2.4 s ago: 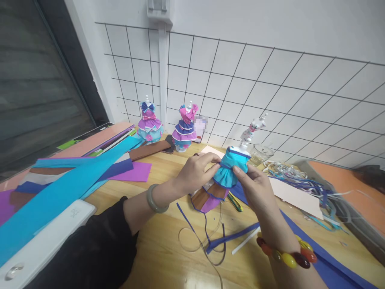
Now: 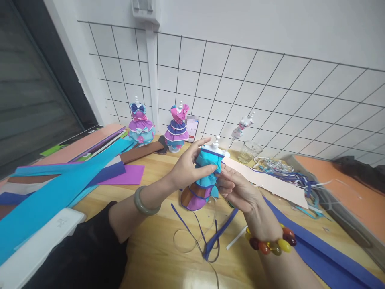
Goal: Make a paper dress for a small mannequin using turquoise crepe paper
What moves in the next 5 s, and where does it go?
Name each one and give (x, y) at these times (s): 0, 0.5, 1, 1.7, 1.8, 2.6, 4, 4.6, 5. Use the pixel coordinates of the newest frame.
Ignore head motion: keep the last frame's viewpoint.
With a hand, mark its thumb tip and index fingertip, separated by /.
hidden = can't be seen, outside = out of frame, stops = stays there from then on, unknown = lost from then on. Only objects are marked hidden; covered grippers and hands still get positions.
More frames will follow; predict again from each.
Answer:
small mannequin in turquoise, brown and purple dress: (205, 177) (206, 177) (206, 176) (206, 177) (206, 176) (207, 176) (220, 179) stops
left hand: (216, 168)/(212, 140) (216, 170)/(213, 141) (217, 171)/(213, 142) (217, 173)/(214, 142) (217, 173)/(214, 141) (217, 167)/(215, 145) (215, 169)/(222, 168) (213, 173)/(221, 173) (213, 168)/(219, 166)
right hand: (221, 171)/(220, 169) (219, 171)/(217, 167) (219, 171)/(217, 163) (218, 169)/(215, 160) (218, 169)/(215, 159) (220, 167)/(218, 159) (241, 160)/(238, 157) stops

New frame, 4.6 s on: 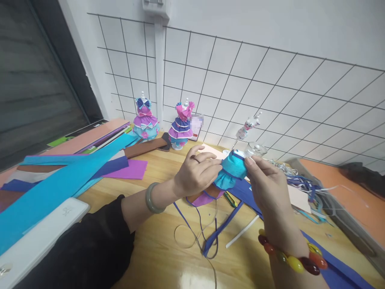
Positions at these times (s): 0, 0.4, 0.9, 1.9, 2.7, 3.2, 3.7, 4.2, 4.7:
small mannequin in turquoise, brown and purple dress: (224, 179) (222, 179) (223, 179) (231, 153) (215, 127) (237, 99) (203, 137) stops
bunch of thin blue and white paper scraps: (202, 229) (202, 229) (202, 229) (205, 201) (202, 192) (201, 191) (205, 205) (204, 204) hidden
left hand: (217, 171)/(225, 172) (217, 166)/(223, 164) (216, 165)/(222, 162) (201, 162)/(201, 170) (207, 183)/(209, 180) (202, 179)/(207, 181) (213, 193)/(212, 196) (212, 192)/(212, 194) unknown
right hand: (245, 161)/(241, 156) (244, 160)/(241, 156) (245, 161)/(241, 157) (251, 130)/(249, 130) (229, 102)/(229, 104) (256, 66)/(254, 67) (212, 115)/(213, 114) (213, 118)/(213, 115) (224, 124)/(222, 122)

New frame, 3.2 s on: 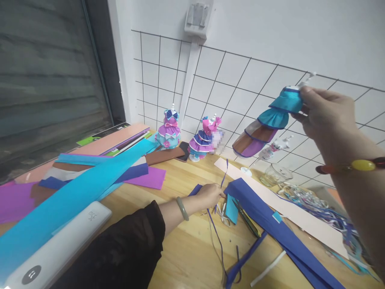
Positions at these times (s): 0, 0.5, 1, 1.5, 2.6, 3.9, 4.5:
small mannequin in turquoise, brown and purple dress: (271, 120) (225, 152) stops
bunch of thin blue and white paper scraps: (217, 209) (221, 226) (221, 225) hidden (232, 220) (216, 219) (226, 217)
left hand: (220, 196)/(224, 199) (233, 215)/(232, 217) (232, 214)/(231, 216) unknown
right hand: (298, 91)/(294, 91) (239, 132)/(238, 131) (240, 136)/(239, 132) (252, 144)/(248, 141) (268, 223)/(257, 221) (225, 249)/(226, 254) (243, 236)/(242, 241)

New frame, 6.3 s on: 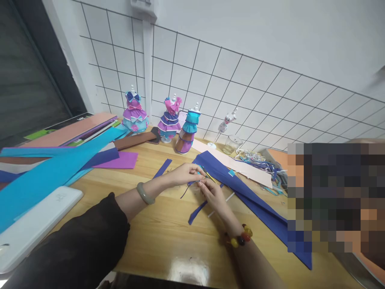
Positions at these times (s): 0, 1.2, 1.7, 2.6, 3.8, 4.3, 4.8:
bunch of thin blue and white paper scraps: (198, 179) (197, 184) (195, 181) (187, 180) (188, 186) (185, 181) (181, 184)
left hand: (204, 177)/(204, 177) (205, 179)/(207, 176) (203, 174)/(203, 171) (191, 165)/(189, 169) (189, 186)/(189, 188) (186, 180)/(188, 181) (181, 194)/(179, 190)
right hand: (199, 182)/(199, 190) (197, 183)/(197, 189) (195, 184)/(196, 188) (188, 195)/(188, 191) (193, 194)/(187, 183) (208, 183)/(205, 177) (217, 182)/(212, 177)

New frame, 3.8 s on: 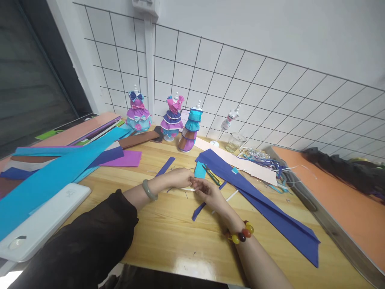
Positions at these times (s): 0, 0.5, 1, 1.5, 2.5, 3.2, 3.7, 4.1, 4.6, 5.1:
bunch of thin blue and white paper scraps: (191, 183) (188, 178) (184, 182) (185, 181) (189, 177) (191, 167) (199, 175) (203, 180) (202, 180) (207, 179)
yellow and black thread snips: (212, 176) (211, 174) (213, 174) (222, 175) (201, 187) (225, 180) (219, 182) hidden hidden hidden
left hand: (193, 183)/(192, 186) (189, 178)/(191, 178) (184, 191)/(182, 187) (180, 189)/(182, 190) (187, 180)/(186, 185) (193, 171)/(192, 172) (204, 172)/(200, 172) (208, 180)/(203, 174) (207, 174)/(205, 167) (210, 180)/(208, 185)
right hand: (196, 191)/(191, 181) (211, 180)/(208, 175) (220, 180)/(215, 175) (226, 175)/(225, 178) (203, 189)/(206, 191) (224, 179)/(226, 183) (219, 183)/(223, 187) (206, 182)/(204, 173) (204, 183)/(206, 185) (213, 175)/(213, 176)

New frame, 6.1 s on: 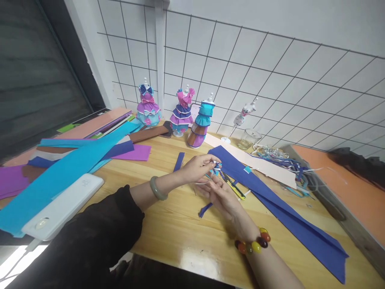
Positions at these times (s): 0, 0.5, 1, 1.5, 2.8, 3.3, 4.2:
bunch of thin blue and white paper scraps: (214, 170) (217, 183) (213, 180) (212, 177) (217, 176) (219, 183) (219, 185)
left hand: (217, 165)/(220, 162) (215, 185)/(214, 185) (214, 179)/(213, 180) (218, 173)/(215, 172) (222, 173)/(218, 172) (219, 184)/(219, 181) (219, 187)/(217, 184)
right hand: (210, 180)/(202, 172) (222, 175)/(220, 182) (213, 182)/(215, 192) (211, 183)/(209, 189) (216, 180)/(212, 186) (222, 177)/(222, 187) (220, 178)/(224, 190)

